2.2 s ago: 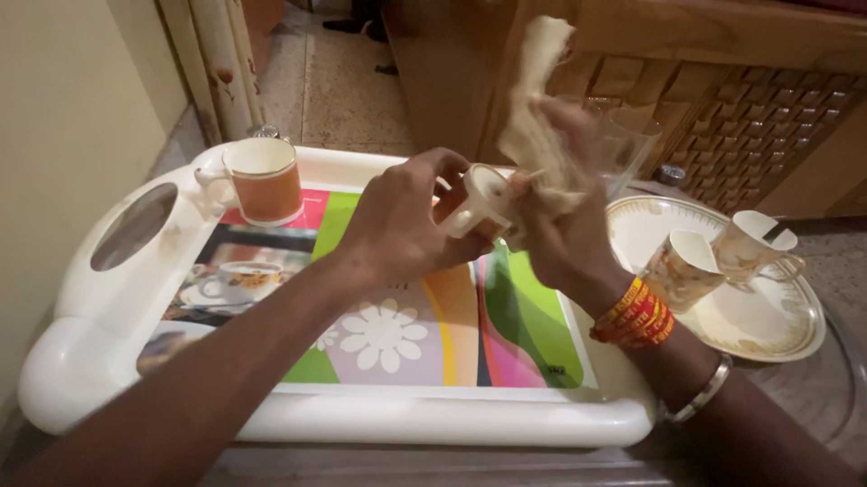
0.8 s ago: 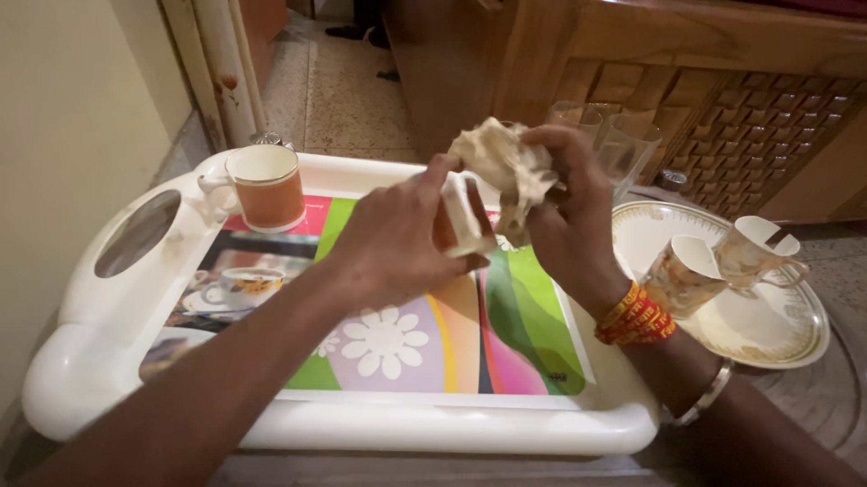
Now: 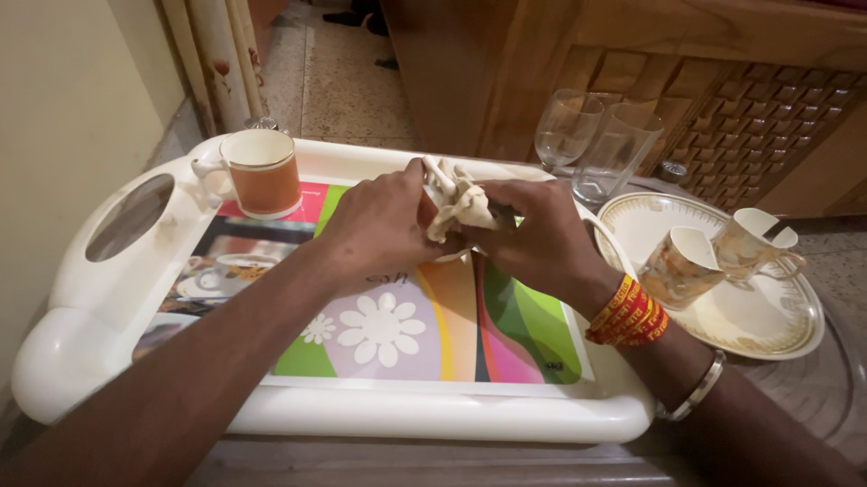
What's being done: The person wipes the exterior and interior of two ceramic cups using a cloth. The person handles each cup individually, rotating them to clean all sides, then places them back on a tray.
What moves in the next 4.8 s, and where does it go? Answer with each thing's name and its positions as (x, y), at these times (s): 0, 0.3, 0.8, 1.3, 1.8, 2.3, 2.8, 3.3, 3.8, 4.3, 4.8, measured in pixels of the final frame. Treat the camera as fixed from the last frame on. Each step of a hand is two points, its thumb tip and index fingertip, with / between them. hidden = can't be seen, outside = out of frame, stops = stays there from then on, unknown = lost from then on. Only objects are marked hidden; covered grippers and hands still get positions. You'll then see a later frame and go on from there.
orange and white ceramic cup: (436, 216) (448, 225) (441, 215) (467, 201) (469, 208) (501, 195) (487, 185) (466, 194) (440, 185) (481, 173) (457, 184)
beige wiping cloth: (459, 200) (479, 204) (475, 208) (522, 187) (523, 195) (556, 163) (528, 181) (508, 200) (468, 178) (520, 232) (493, 218)
left hand: (464, 252)/(422, 202) (456, 283)/(461, 197) (443, 261)/(428, 190) (486, 231)/(446, 204) (489, 255)/(471, 153) (491, 238)/(463, 167) (489, 235)/(445, 171) (503, 239)/(459, 172) (480, 210)/(426, 155) (509, 238)/(470, 131) (488, 247)/(461, 160)
right hand: (464, 240)/(473, 212) (451, 238)/(465, 173) (456, 264)/(453, 204) (496, 175)/(499, 162) (474, 196)/(473, 173) (516, 151)/(494, 172) (476, 204)/(478, 212) (496, 183)/(471, 195) (483, 202)/(458, 172) (535, 151)/(469, 180) (493, 182)/(474, 181)

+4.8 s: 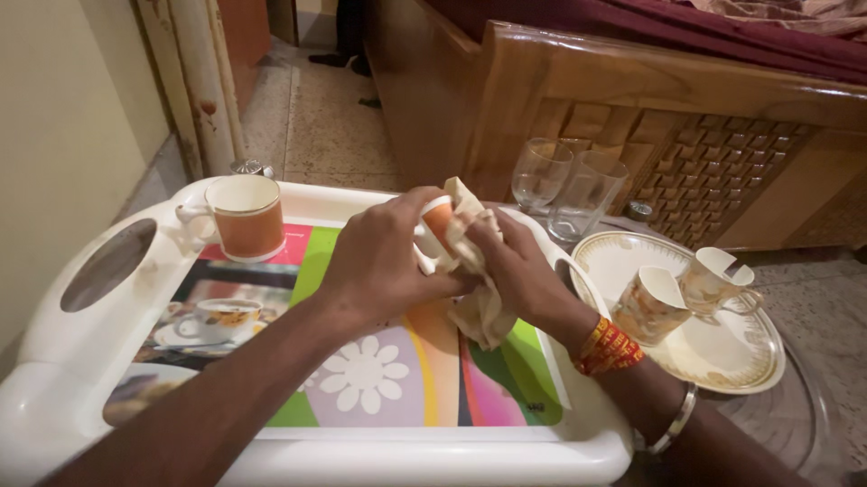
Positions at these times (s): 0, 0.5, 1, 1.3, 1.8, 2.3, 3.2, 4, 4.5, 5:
orange and white ceramic cup: (439, 227) (423, 243) (433, 255) (434, 256) (424, 269) (444, 268) (441, 257) (442, 266) (448, 267) (448, 218)
beige wiping cloth: (474, 257) (448, 248) (458, 261) (470, 279) (443, 268) (476, 273) (474, 238) hidden hidden (509, 219)
left hand: (470, 287)/(443, 205) (447, 269)/(422, 216) (467, 308)/(448, 240) (463, 309)/(443, 250) (437, 312)/(434, 224) (454, 314)/(455, 233) (454, 298)/(427, 230) (454, 305)/(435, 265) (456, 249)/(439, 270) (455, 227)/(441, 244)
right hand: (473, 224)/(455, 221) (442, 258)/(431, 211) (455, 242)/(443, 218) (467, 245)/(461, 224) (466, 289)/(424, 241) (482, 268)/(461, 232) (478, 240)/(479, 214) (465, 322)/(423, 275) (447, 305)/(435, 269) (457, 238)/(484, 194)

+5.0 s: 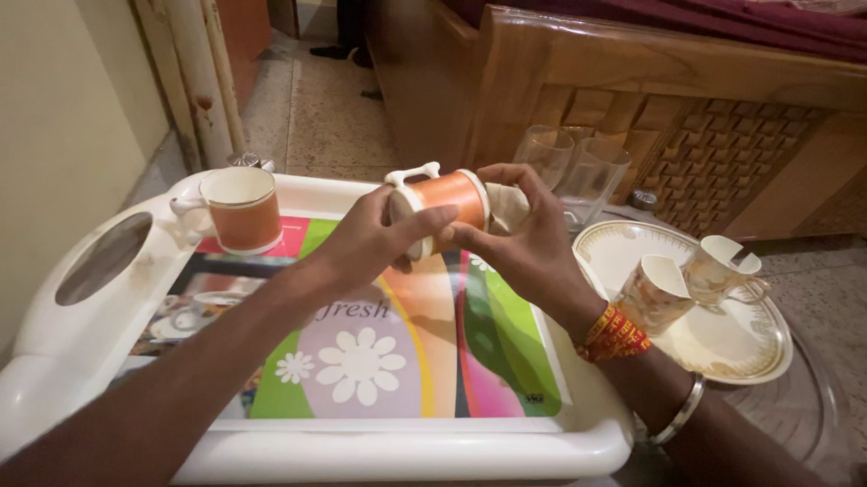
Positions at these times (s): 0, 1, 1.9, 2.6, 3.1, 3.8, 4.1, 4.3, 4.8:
orange and white ceramic cup: (442, 207) (431, 278) (440, 278) (429, 272) (422, 260) (440, 242) (447, 236) (437, 226) (424, 229)
beige wiping cloth: (504, 207) (436, 237) (447, 246) (446, 258) (442, 252) (478, 220) (492, 228) (493, 217) (467, 267)
left hand: (447, 216)/(436, 234) (450, 285)/(446, 245) (457, 307)/(455, 276) (457, 308)/(438, 281) (444, 304)/(428, 256) (458, 281)/(453, 226) (448, 284)/(448, 201) (451, 269)/(437, 191) (447, 263)/(426, 194)
right hand: (451, 228)/(478, 182) (440, 278)/(424, 219) (463, 265)/(431, 208) (446, 237)/(430, 208) (446, 282)/(443, 209) (465, 235)/(459, 163) (452, 228)/(439, 209) (461, 210)/(439, 216) (422, 274)/(446, 183)

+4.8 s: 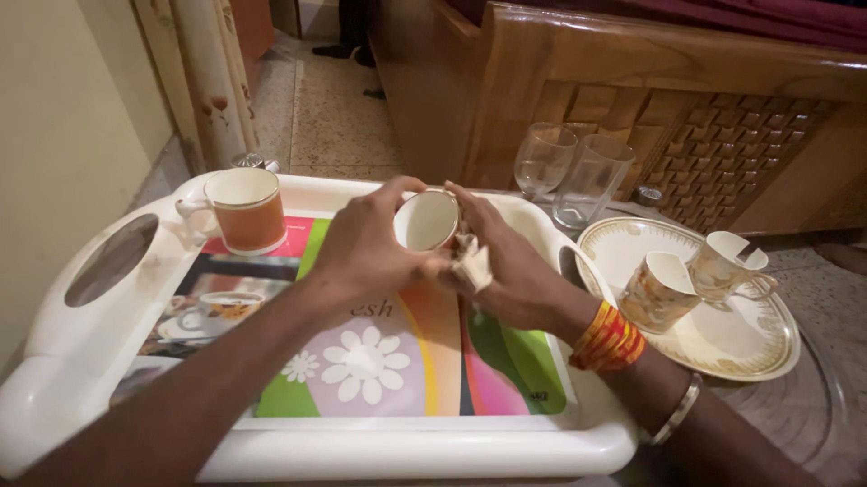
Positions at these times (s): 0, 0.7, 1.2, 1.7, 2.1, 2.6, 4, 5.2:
orange and white ceramic cup: (428, 227) (440, 261) (441, 263) (445, 261) (444, 255) (446, 251) (449, 257) (420, 235)
beige wiping cloth: (471, 265) (458, 250) (474, 236) (453, 225) (446, 234) (450, 232) (455, 238) (429, 210)
left hand: (452, 261)/(430, 192) (460, 292)/(444, 237) (462, 287)/(452, 242) (463, 290)/(453, 240) (449, 284)/(438, 224) (443, 283)/(440, 202) (465, 292)/(450, 232) (458, 270)/(391, 206)
right hand: (427, 272)/(450, 181) (437, 263)/(434, 199) (441, 251)/(457, 235) (469, 232)/(474, 198) (429, 281)/(426, 258) (429, 275)/(425, 272) (457, 300)/(449, 278) (447, 246)/(459, 206)

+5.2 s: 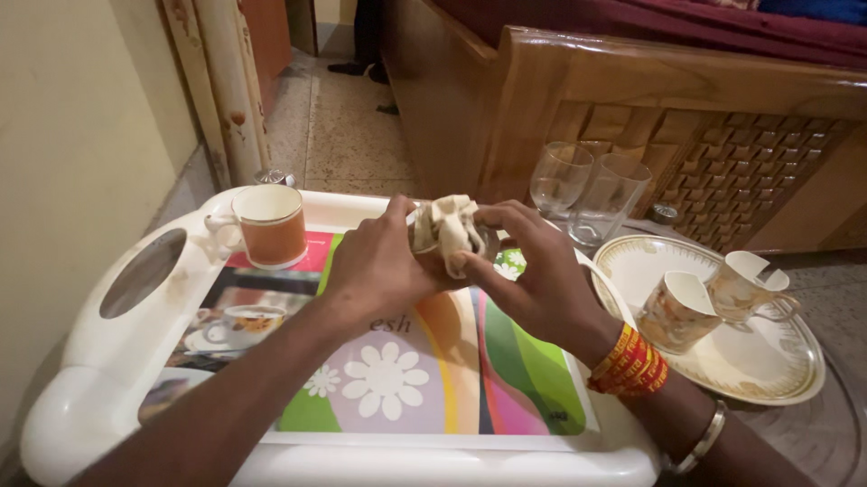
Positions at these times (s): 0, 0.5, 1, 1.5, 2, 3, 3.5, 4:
orange and white ceramic cup: (440, 250) (455, 224) (438, 238) (435, 249) (466, 214) (472, 235) (453, 271) (476, 272)
beige wiping cloth: (451, 227) (497, 201) (452, 228) (453, 247) (516, 192) (487, 185) (452, 228) (514, 201)
left hand: (478, 286)/(412, 222) (486, 239)/(442, 224) (427, 176)/(464, 212) (437, 172)/(480, 226) (437, 181)/(472, 218) (477, 297)/(455, 210) (477, 300)/(458, 276) (477, 316)/(493, 241)
right hand: (468, 262)/(480, 223) (509, 230)/(501, 188) (437, 296)/(445, 201) (445, 295)/(450, 213) (456, 272)/(482, 207) (460, 278)/(464, 217) (455, 292)/(460, 238) (524, 209)/(502, 217)

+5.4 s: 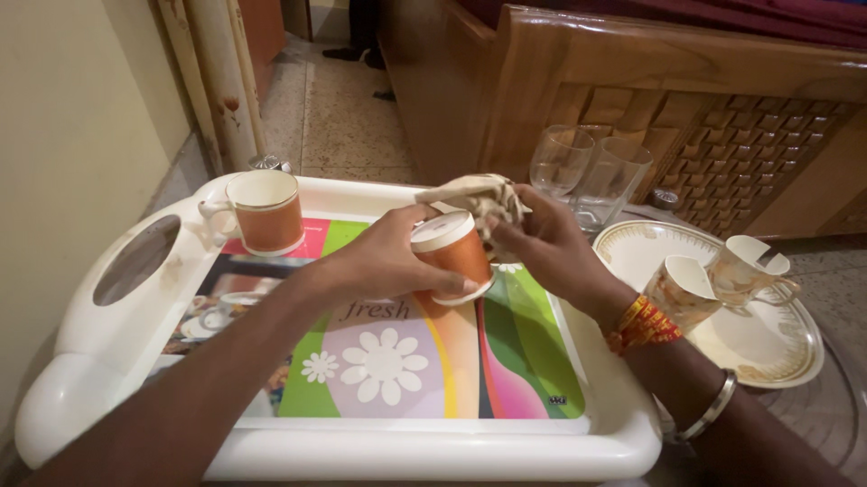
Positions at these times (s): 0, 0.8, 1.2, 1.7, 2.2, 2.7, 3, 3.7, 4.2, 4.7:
orange and white ceramic cup: (451, 257) (447, 251) (436, 234) (459, 264) (457, 254) (468, 268) (468, 259) (438, 241) (422, 205) (351, 212)
beige wiping cloth: (481, 199) (493, 221) (476, 183) (485, 212) (500, 178) (482, 202) (491, 200) (433, 190) (459, 244) (457, 242)
left hand: (467, 291)/(464, 235) (446, 292)/(452, 228) (442, 280)/(435, 214) (460, 299)/(457, 242) (464, 287)/(448, 238) (480, 298)/(460, 257) (474, 304)/(451, 245) (456, 272)/(425, 223) (435, 252)/(396, 189) (390, 214)/(345, 179)
right hand: (495, 222)/(484, 202) (478, 242)/(480, 233) (487, 235)/(483, 187) (489, 215)/(470, 203) (516, 196)/(509, 181) (490, 205)/(473, 217) (497, 199)/(488, 214) (461, 252)/(446, 202) (467, 262)/(478, 258) (467, 259)/(472, 248)

